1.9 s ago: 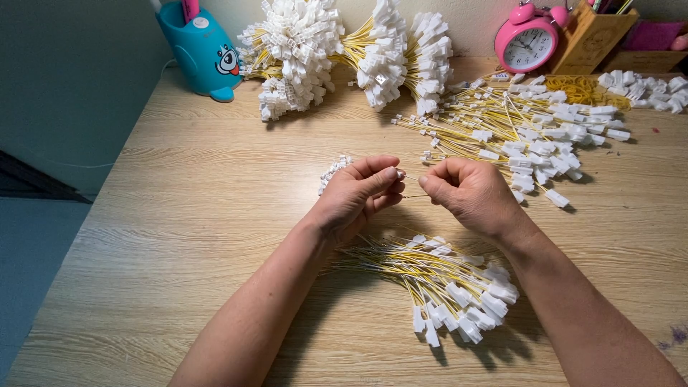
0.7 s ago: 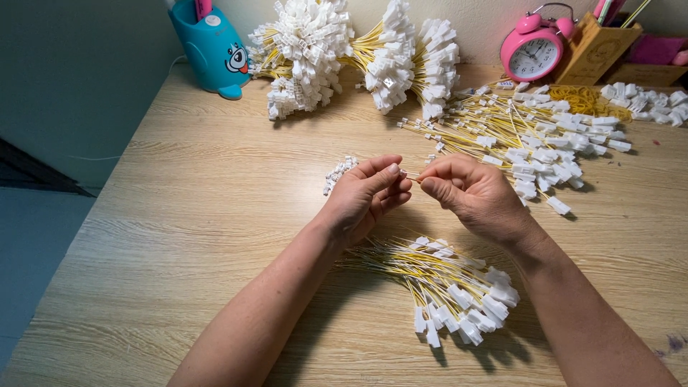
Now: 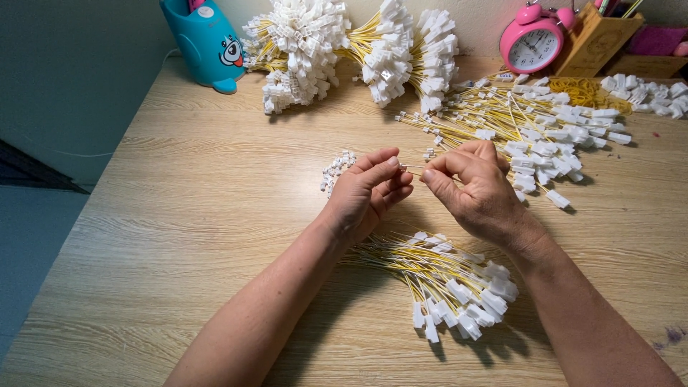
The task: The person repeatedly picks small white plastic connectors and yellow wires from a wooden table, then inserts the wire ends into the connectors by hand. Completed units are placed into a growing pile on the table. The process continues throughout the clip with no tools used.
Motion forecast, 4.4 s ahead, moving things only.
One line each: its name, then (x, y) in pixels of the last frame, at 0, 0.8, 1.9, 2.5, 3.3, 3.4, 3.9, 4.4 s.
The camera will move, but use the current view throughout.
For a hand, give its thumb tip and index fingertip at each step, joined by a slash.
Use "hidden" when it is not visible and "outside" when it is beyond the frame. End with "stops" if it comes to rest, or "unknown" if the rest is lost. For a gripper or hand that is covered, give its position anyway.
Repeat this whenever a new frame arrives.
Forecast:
yellow wire pair with white plug: (417, 174) (422, 171) (465, 162) (471, 165) hidden hidden hidden hidden
small white plastic connector: (402, 168) (407, 172) (431, 157) (428, 154) hidden hidden hidden hidden
yellow wire pair with white plug: hidden hidden hidden (459, 252) (478, 172) (464, 166) (434, 169) (432, 179)
left hand: (394, 161)/(396, 153) (398, 166)/(401, 155) (395, 159)/(397, 146) (438, 238)/(442, 215) (415, 153)/(416, 154) (444, 170)/(447, 164) (435, 160)/(434, 168) (416, 161)/(415, 162)
right hand: (425, 172)/(425, 180) (428, 174)/(436, 182) (468, 157)/(474, 148) (492, 262)/(487, 255) (516, 194)/(539, 175) (492, 191)/(511, 177) (472, 206)/(485, 191) (441, 192)/(438, 174)

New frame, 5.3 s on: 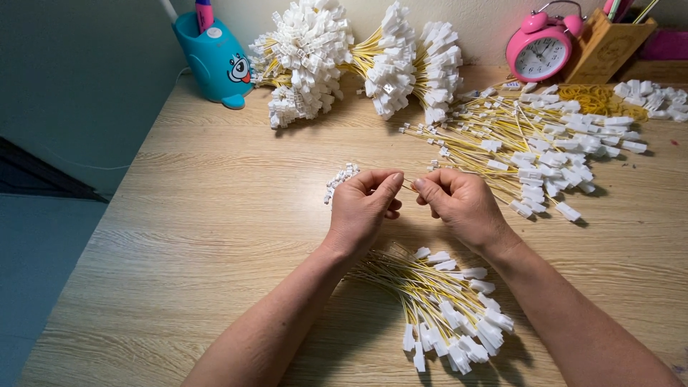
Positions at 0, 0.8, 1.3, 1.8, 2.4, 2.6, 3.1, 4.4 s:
yellow wire pair with white plug: (412, 186) (415, 190) (421, 192) (404, 197) (405, 200) (402, 196) (407, 197) (403, 190)
left hand: (400, 175)/(399, 173) (369, 193)/(374, 183) (386, 179)/(386, 175) (385, 188)/(390, 182) stops
right hand: (417, 179)/(415, 193) (417, 194)/(418, 198) (423, 195)/(421, 197) (410, 196)/(406, 202) (411, 195)/(409, 200) (408, 190)/(409, 197) stops

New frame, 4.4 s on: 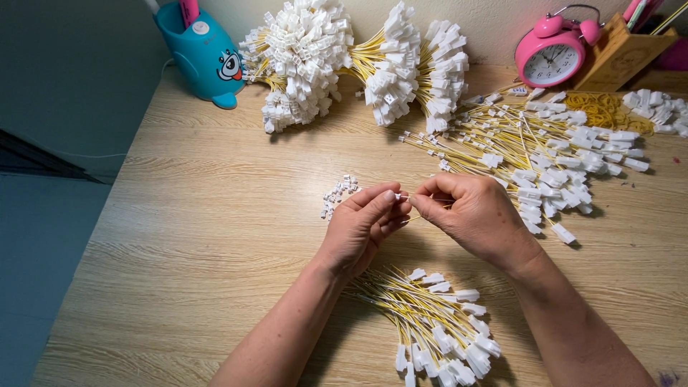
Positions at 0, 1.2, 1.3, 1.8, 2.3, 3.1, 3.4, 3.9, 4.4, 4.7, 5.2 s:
yellow wire pair with white plug: (413, 204) (397, 217) (389, 217) (395, 213) (397, 214) (401, 215) (450, 204) (473, 210) stops
small white plastic connector: (398, 196) (379, 202) (375, 201) (383, 208) (387, 210) (393, 214) (428, 203) (430, 215) stops
yellow wire pair with white plug: hidden hidden hidden hidden hidden hidden hidden hidden (441, 251) (446, 193) (396, 222)
left hand: (390, 195)/(396, 184) (374, 191)/(376, 184) (372, 190)/(374, 184) (378, 198)/(383, 191) (381, 200)/(385, 192) (389, 204)/(392, 196) (386, 193)/(392, 181) (435, 282)/(431, 259) (401, 306)/(403, 295) (391, 278)/(387, 249) (416, 228)/(416, 231)
right hand: (415, 201)/(415, 201) (399, 211)/(397, 200) (393, 210)/(395, 205) (403, 205)/(408, 210) (404, 206)/(411, 213) (405, 205)/(413, 210) (453, 188)/(463, 185) (462, 278)/(455, 267) (495, 251)/(487, 237) (495, 228)/(486, 224) (443, 235)/(432, 251)

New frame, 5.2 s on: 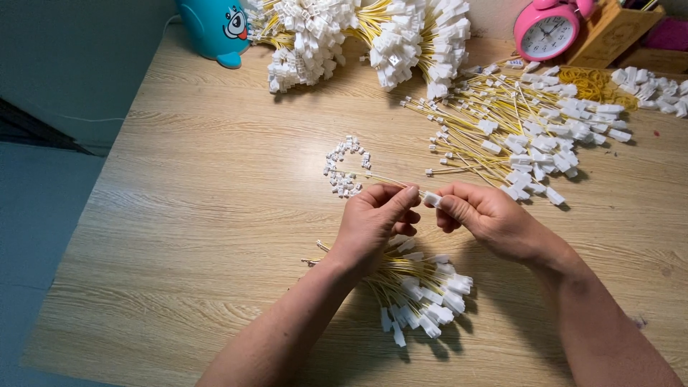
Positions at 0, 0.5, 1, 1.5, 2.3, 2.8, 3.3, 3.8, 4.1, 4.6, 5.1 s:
yellow wire pair with white plug: (396, 184) (412, 180) (404, 191) (417, 199) (404, 197) (410, 198) (415, 196) (416, 189) stops
left hand: (415, 188)/(415, 193) (393, 184)/(390, 182) (416, 188)/(418, 202) (385, 185)/(390, 186) (360, 179)/(364, 169) (367, 178)/(368, 178) (409, 194)/(408, 191) (409, 192)/(409, 191) (392, 182)/(391, 173) (388, 177)/(393, 173) (389, 175)/(393, 172)
right hand: (440, 196)/(429, 212) (464, 202)/(457, 216) (450, 212)/(448, 228) (466, 210)/(462, 222) (412, 196)/(411, 204) (413, 201)/(415, 208) (419, 196)/(417, 202) (424, 187)/(423, 194) (427, 186)/(425, 191) (422, 193)/(423, 193) (425, 187)/(426, 189)

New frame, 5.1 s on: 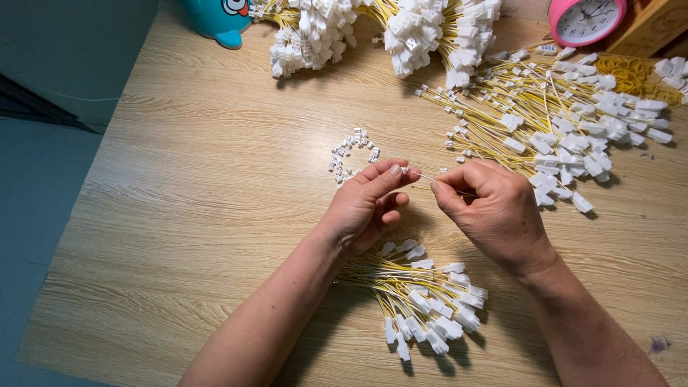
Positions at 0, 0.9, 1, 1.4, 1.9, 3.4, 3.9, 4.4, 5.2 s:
small white plastic connector: (405, 170) (409, 176) (411, 177) (416, 182) (416, 180) (416, 178) (417, 180) (420, 183) (423, 188)
left hand: (398, 167)/(403, 164) (406, 177)/(409, 166) (406, 178)/(409, 167) (412, 181)/(414, 170) (414, 182)/(417, 170) (412, 180)/(416, 176) (413, 182)/(418, 178) (416, 184)/(421, 179) (418, 188)/(422, 184)
right hand: (437, 183)/(438, 185) (438, 184)/(440, 190) (440, 183)/(441, 190) (441, 186)/(445, 195) (438, 188)/(438, 194) (434, 192)/(429, 189) (442, 185)/(447, 188) (444, 184)/(449, 190) (446, 188)/(452, 196)

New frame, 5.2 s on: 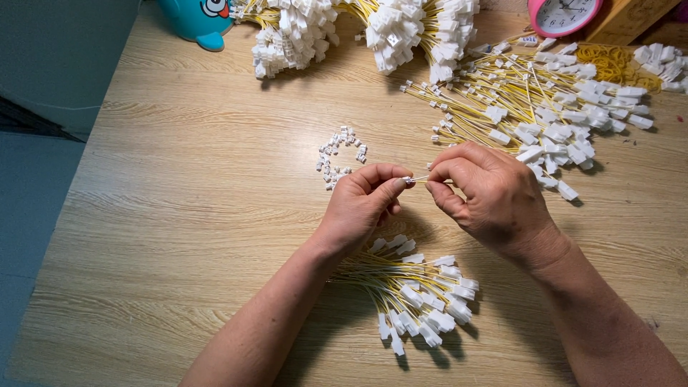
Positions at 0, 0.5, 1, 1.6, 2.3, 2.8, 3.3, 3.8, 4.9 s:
yellow wire pair with white plug: (424, 180) (425, 182) (424, 180) (421, 179) (419, 182) (474, 116) hidden hidden hidden
small white plastic connector: (407, 180) (408, 181) (408, 178) (408, 175) (408, 179) (450, 108) hidden hidden hidden
yellow wire pair with white plug: hidden hidden hidden hidden hidden hidden hidden (370, 231) (373, 184)
left hand: (403, 179)/(407, 176) (405, 181)/(409, 177) (404, 177)/(409, 171) (404, 177)/(407, 168) (404, 178)/(409, 173) (386, 163)/(389, 144) (365, 161)/(370, 145) (374, 242)/(369, 224) (411, 190)/(416, 193)
right hand: (428, 177)/(434, 185) (427, 177)/(437, 182) (430, 173)/(438, 180) (422, 172)/(438, 180) (428, 174)/(432, 187) (479, 117)/(485, 109) (387, 217)/(384, 212) (383, 232)/(388, 225) (428, 201)/(433, 187)

